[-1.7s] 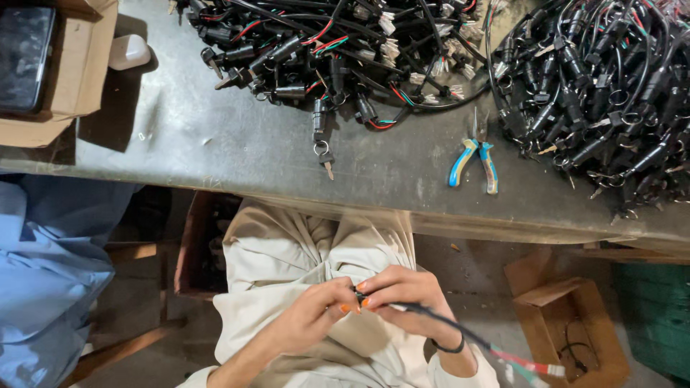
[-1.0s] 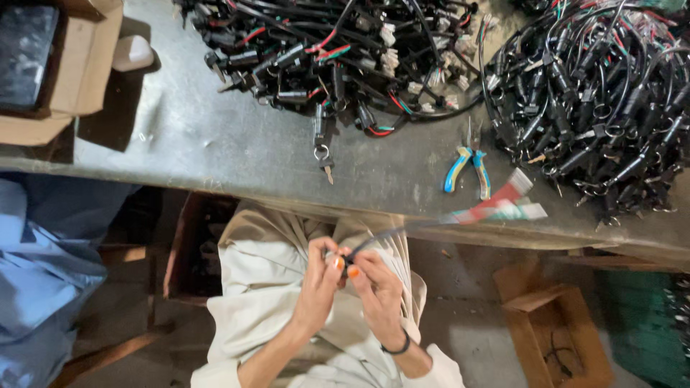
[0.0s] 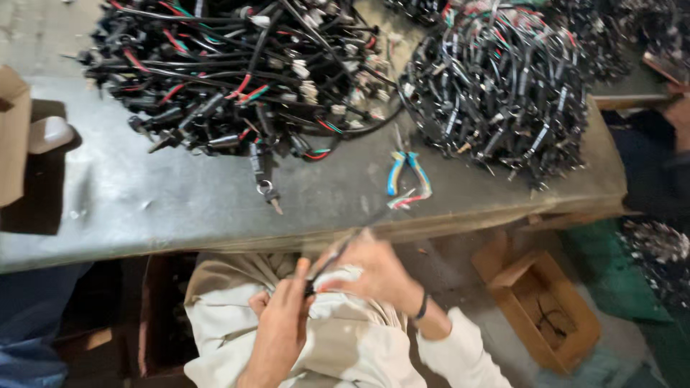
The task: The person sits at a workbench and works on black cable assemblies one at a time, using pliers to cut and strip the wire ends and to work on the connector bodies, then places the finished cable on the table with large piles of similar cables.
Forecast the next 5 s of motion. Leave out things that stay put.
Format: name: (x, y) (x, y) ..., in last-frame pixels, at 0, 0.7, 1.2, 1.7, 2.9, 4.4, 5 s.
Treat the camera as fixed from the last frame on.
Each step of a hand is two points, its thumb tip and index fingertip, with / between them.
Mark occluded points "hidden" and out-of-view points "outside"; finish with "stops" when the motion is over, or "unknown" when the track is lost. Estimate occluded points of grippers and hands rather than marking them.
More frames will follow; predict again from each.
blue and yellow pliers: (405, 164) (387, 239) (367, 184) (373, 171) (334, 299) (312, 309) (320, 311)
black key switch cable: (332, 261) (287, 244) (269, 246) (331, 297) (291, 267) (294, 274) (305, 275)
left hand: (312, 298)/(304, 264) (280, 284)/(265, 264) (263, 297)/(240, 280) (319, 320)/(306, 289) (278, 303)/(263, 283) (286, 307)/(271, 293) (297, 309)/(281, 291)
right hand: (332, 290)/(329, 273) (391, 252)/(398, 245) (375, 209)/(380, 190) (349, 305)/(331, 291) (354, 327)/(336, 290) (317, 320)/(316, 303) (320, 323)/(319, 304)

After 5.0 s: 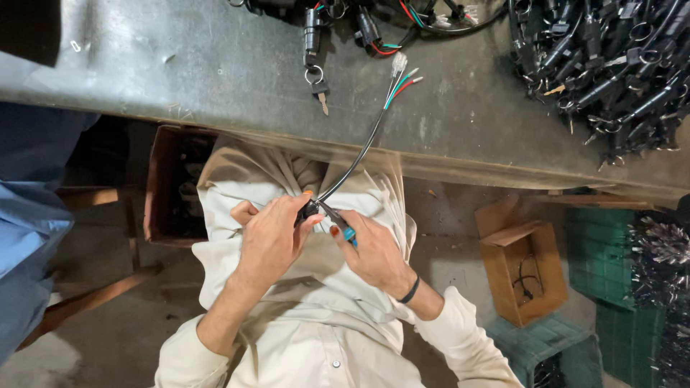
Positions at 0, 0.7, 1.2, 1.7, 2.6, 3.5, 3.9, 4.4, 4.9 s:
blue and yellow pliers: (342, 225) (352, 232) (443, 162) (466, 81) stops
black key switch cable: (336, 184) (345, 214) (458, 97) hidden hidden hidden hidden hidden hidden
black key switch cable: hidden hidden hidden hidden (395, 157) (401, 159) (244, 151) (253, 149) (368, 198)
left hand: (320, 217)/(308, 195) (326, 248)/(313, 225) (452, 134)/(448, 98) (396, 35)/(405, 16) (393, 232)/(387, 211) (327, 207)/(337, 195) (322, 178)/(323, 168) (307, 184)/(323, 173) (312, 191)/(305, 168)
right hand: (336, 236)/(339, 217) (353, 239)/(351, 218) (428, 155)/(440, 126) (441, 103)/(483, 67) (385, 195)/(383, 185) (467, 116)/(465, 104) (329, 207)/(321, 188) (332, 242)/(355, 254) (351, 245)/(361, 200)

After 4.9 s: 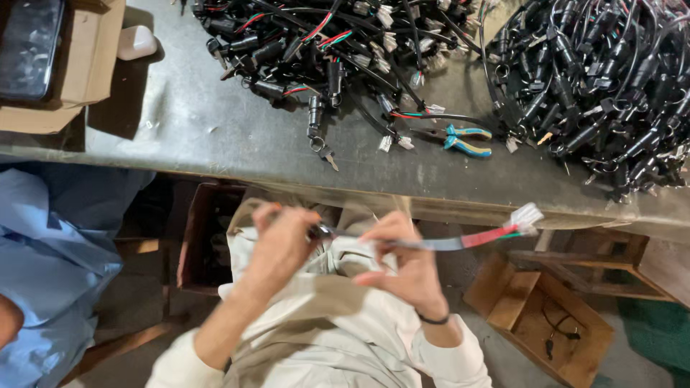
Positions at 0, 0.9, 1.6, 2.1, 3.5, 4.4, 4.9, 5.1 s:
blue and yellow pliers: (455, 138) (455, 138) (455, 138) (455, 138) (352, 243) (359, 260) (373, 274) (357, 268)
black key switch cable: (372, 240) (391, 286) (380, 224) (379, 238) (358, 226) (362, 239) (378, 259) (349, 234)
left hand: (324, 237)/(316, 216) (341, 282)/(336, 267) (353, 241)/(366, 220) (351, 256)/(354, 221) (326, 259)/(316, 239) (332, 270)/(323, 252) (343, 294)/(334, 271) (334, 269)/(321, 252)
right hand: (355, 283)/(364, 242) (361, 289)/(354, 275) (366, 249)/(360, 237) (358, 249)/(354, 243) (357, 250)/(350, 229) (352, 265)/(344, 243) (358, 264)/(367, 267) (360, 279)/(357, 257)

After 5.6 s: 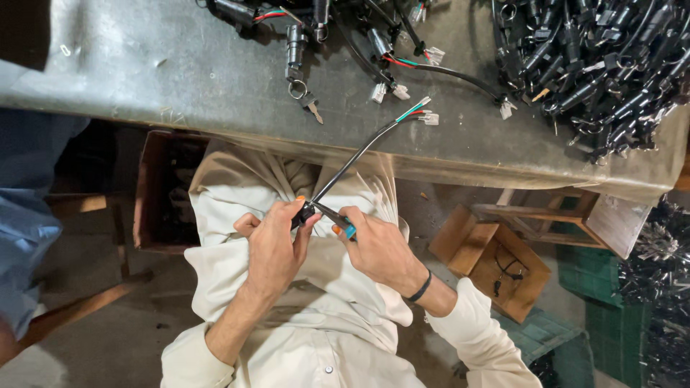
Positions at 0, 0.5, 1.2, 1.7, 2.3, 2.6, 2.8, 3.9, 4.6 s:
blue and yellow pliers: (340, 222) (378, 177) (435, 110) (446, 119) stops
black key switch cable: (332, 181) (586, 25) hidden hidden hidden hidden hidden hidden hidden
black key switch cable: (436, 69) (436, 69) (450, 52) (410, 159) (324, 165) (256, 145) (271, 152) (374, 229) (379, 266)
left hand: (315, 220)/(302, 205) (525, 113)/(602, 6) (400, 38)/(409, 22) (393, 171)/(392, 165) (260, 124)/(270, 100) (311, 198)/(311, 195) (316, 214)/(331, 206) (316, 258)/(339, 252) (329, 260)/(323, 242)
right hand: (339, 234)/(342, 215) (416, 150)/(423, 124) (422, 126)/(438, 91) (419, 162)/(446, 152) (393, 223)/(388, 201) (318, 262)/(319, 265) (333, 246)/(346, 248) (354, 243)/(347, 230) (351, 268)/(346, 253)

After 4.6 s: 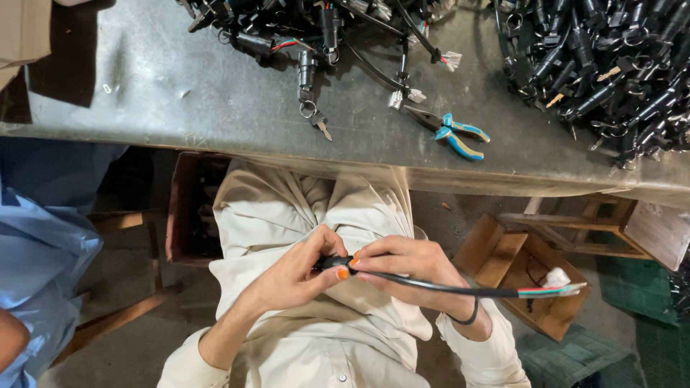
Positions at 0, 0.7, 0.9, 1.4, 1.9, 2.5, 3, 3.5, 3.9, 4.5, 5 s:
blue and yellow pliers: (448, 130) (448, 130) (448, 130) (448, 130) (448, 130) (383, 244) (367, 227) (351, 230) (349, 230) (350, 238) (366, 239)
black key switch cable: (394, 278) (384, 210) (392, 234) (385, 229) (391, 239) (362, 183) (375, 205) (349, 191) (345, 188) (348, 191) (381, 237)
left hand: (343, 272)/(337, 254) (349, 229)/(371, 209) (364, 259)/(385, 237) (347, 251)/(342, 204) (346, 258)/(343, 229) (331, 223)/(320, 199) (340, 242)/(331, 221) (325, 228)/(312, 212) (324, 227)/(309, 210) (328, 230)/(315, 209) (340, 274)/(328, 249)
right hand: (364, 279)/(358, 265) (361, 240)/(358, 237) (372, 259)/(372, 256) (365, 238)/(359, 230) (371, 238)/(372, 227) (385, 267)/(374, 243) (374, 229)/(364, 204) (349, 246)/(348, 221) (346, 242)/(345, 219) (346, 247)/(349, 228) (359, 244)/(357, 224)

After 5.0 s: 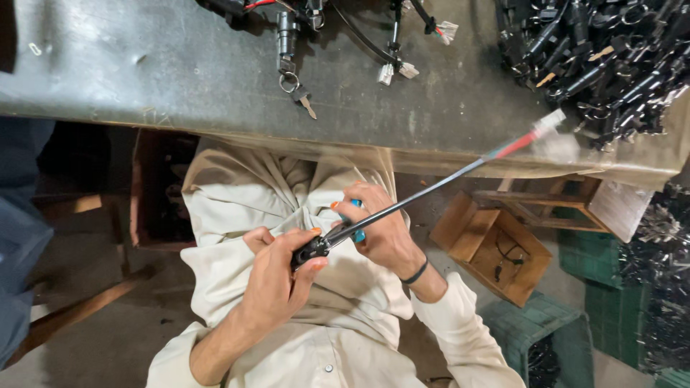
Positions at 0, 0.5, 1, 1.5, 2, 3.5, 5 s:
blue and yellow pliers: (350, 223) (338, 227) (401, 145) (457, 69) stops
black key switch cable: (367, 221) (338, 181) (590, 0) hidden hidden hidden hidden
black key switch cable: (262, 3) (262, 3) (262, 3) outside (377, 141) (294, 197) (367, 279)
left hand: (324, 260)/(311, 234) (310, 233)/(296, 219) (505, 108)/outside outside (360, 191)/(359, 182) (280, 183)/(303, 169) (304, 260)/(298, 243)
right hand: (342, 228)/(341, 207) (336, 239)/(336, 216) (432, 117)/(446, 87) (435, 97)/(461, 69) (394, 165)/(420, 149) (344, 259)/(363, 269) (337, 270)/(326, 256)

